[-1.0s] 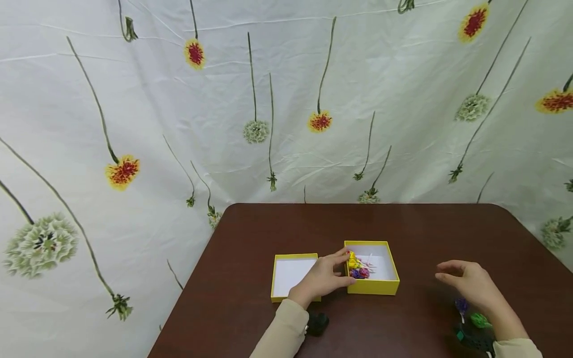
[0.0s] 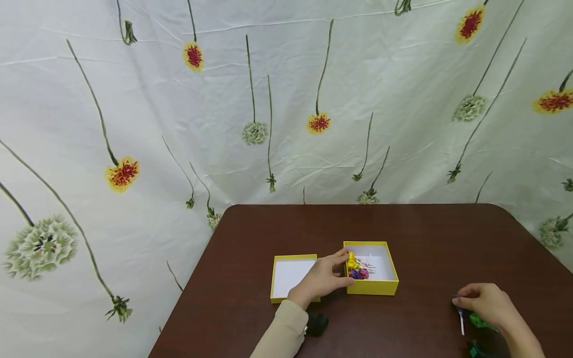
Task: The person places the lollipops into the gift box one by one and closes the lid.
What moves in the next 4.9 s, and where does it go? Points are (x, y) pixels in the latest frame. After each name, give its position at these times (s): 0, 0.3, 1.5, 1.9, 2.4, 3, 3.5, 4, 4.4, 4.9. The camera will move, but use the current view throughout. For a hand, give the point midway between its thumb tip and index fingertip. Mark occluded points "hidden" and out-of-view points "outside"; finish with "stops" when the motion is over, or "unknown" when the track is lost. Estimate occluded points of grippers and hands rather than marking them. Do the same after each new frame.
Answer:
purple lollipop: (459, 309) (455, 301) (406, 260) (371, 260) (365, 271) stops
right hand: (438, 298) (434, 292) (387, 259) (357, 258) (349, 271) (349, 273) (351, 273) (371, 265) (423, 278) (460, 313)

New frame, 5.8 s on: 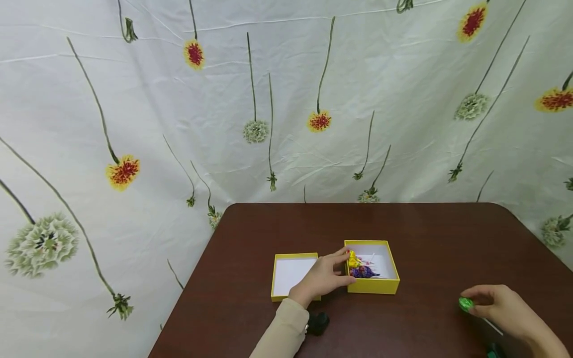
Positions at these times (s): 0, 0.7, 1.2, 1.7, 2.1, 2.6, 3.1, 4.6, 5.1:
green lollipop: (468, 306) (415, 272) (386, 261) (367, 261) (363, 263) stops
yellow box lid: (294, 275) (294, 275) (294, 275) (294, 275) (294, 275) (294, 275) (294, 275) (297, 276) (312, 229)
left hand: (342, 263) (342, 264) (342, 264) (343, 264) (343, 264) (343, 264) (343, 264) (276, 274) (281, 221)
right hand: (449, 302) (400, 272) (372, 261) (354, 261) (349, 262) (347, 263) (346, 262) (302, 290) (328, 225)

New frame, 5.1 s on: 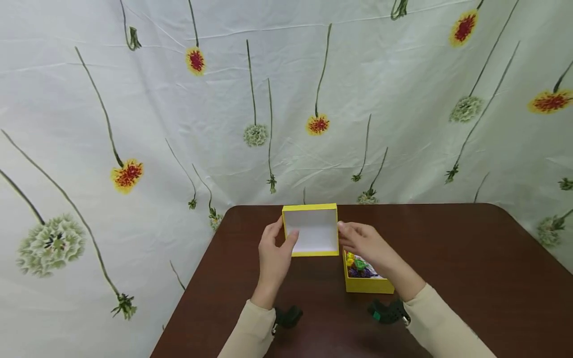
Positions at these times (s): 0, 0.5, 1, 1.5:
yellow box lid: (311, 230) (362, 221) (371, 250) hidden
left hand: (280, 222) (323, 226) (342, 256) unknown
right hand: (326, 225) (371, 218) (378, 252) unknown

